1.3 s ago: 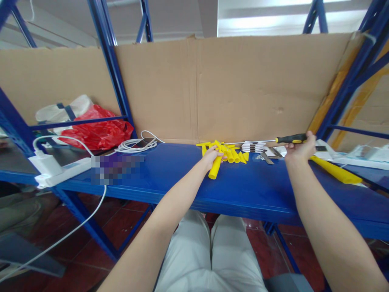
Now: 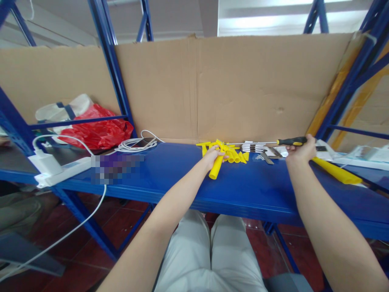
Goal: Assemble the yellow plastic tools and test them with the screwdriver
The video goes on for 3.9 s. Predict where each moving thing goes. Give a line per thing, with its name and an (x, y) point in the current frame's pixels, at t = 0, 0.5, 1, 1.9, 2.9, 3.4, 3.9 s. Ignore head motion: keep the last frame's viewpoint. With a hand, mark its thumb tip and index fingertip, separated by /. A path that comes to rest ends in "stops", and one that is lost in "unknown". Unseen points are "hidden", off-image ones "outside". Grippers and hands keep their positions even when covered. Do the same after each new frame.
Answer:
black and yellow screwdriver: (278, 142) (277, 141) (278, 141) (277, 142) (274, 139) (270, 138) (270, 140)
right hand: (306, 137)/(306, 139) (306, 136)/(304, 137) (306, 136)/(305, 138) (306, 136)/(305, 137) (301, 130)/(301, 135) (303, 135)/(299, 136) (303, 131)/(298, 136)

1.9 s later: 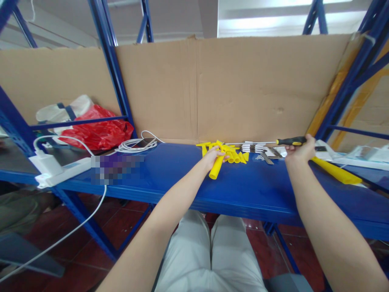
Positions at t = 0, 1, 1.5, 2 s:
black and yellow screwdriver: (277, 142) (274, 139) (270, 138) (270, 140)

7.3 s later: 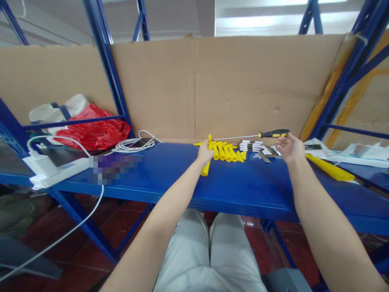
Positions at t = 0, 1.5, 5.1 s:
black and yellow screwdriver: (260, 135) (257, 136) (240, 162)

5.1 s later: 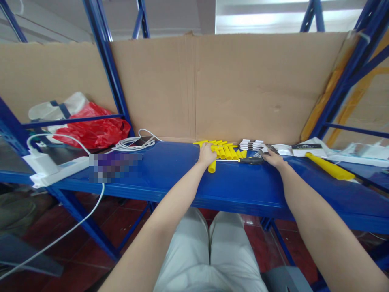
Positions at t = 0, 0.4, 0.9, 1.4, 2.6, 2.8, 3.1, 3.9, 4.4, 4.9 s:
yellow plastic scraper: (212, 164) (212, 164) (212, 164) (214, 161) (200, 144) (200, 143) (204, 144) (234, 159) (238, 163) (233, 162)
black and white packaging card: hidden (271, 147) (272, 135) (252, 131) (233, 143) (233, 144) (229, 144) (228, 142) (226, 146) (222, 145)
left hand: (212, 151)/(213, 144) (212, 152)/(212, 144) (210, 151)/(211, 148) (217, 152)/(215, 150) (193, 138)/(195, 140) (193, 138)/(195, 141) (196, 136)/(200, 141) (222, 143)/(223, 143) (225, 143)/(224, 145) (218, 145)/(217, 143)

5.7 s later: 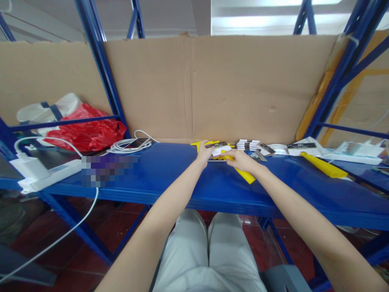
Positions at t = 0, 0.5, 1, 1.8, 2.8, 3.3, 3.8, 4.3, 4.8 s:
yellow plastic scraper: (238, 167) (294, 147) hidden hidden (309, 161) stops
black and white packaging card: (219, 148) (282, 120) (286, 131) (291, 146) (299, 148) stops
yellow plastic scraper: (197, 145) (197, 145) (197, 145) (195, 145) (218, 145) (232, 145) (230, 149) (218, 150) (212, 154)
left hand: (215, 148)/(209, 139) (213, 146)/(207, 141) (213, 150)/(209, 144) (204, 150)/(202, 144) unknown
right hand: (227, 160)/(219, 158) (280, 136)/(277, 130) unknown

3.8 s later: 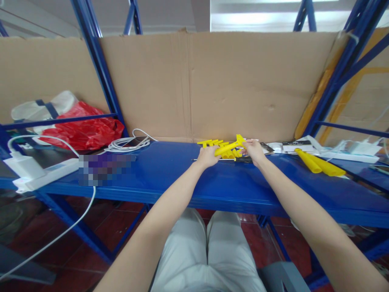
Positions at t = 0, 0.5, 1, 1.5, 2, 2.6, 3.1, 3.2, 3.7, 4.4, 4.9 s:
black and yellow screwdriver: (236, 160) (236, 160) (236, 160) (244, 161) (249, 161) stops
yellow plastic scraper: (229, 148) (217, 149) (210, 152) stops
thin metal blade: hidden hidden hidden hidden (259, 155) (258, 152) (258, 152) (258, 153) (259, 153) (228, 145) (224, 148)
left hand: (219, 156)/(221, 148) (217, 152)/(217, 148) (216, 152)/(214, 150) (216, 153)/(213, 151) (217, 154)/(214, 151) (217, 155)/(214, 153) stops
right hand: (237, 139)/(242, 142) (225, 147)/(221, 144) (237, 155)/(234, 154) (251, 164)/(248, 163) (266, 151)/(266, 152) (255, 153)/(263, 153) unknown

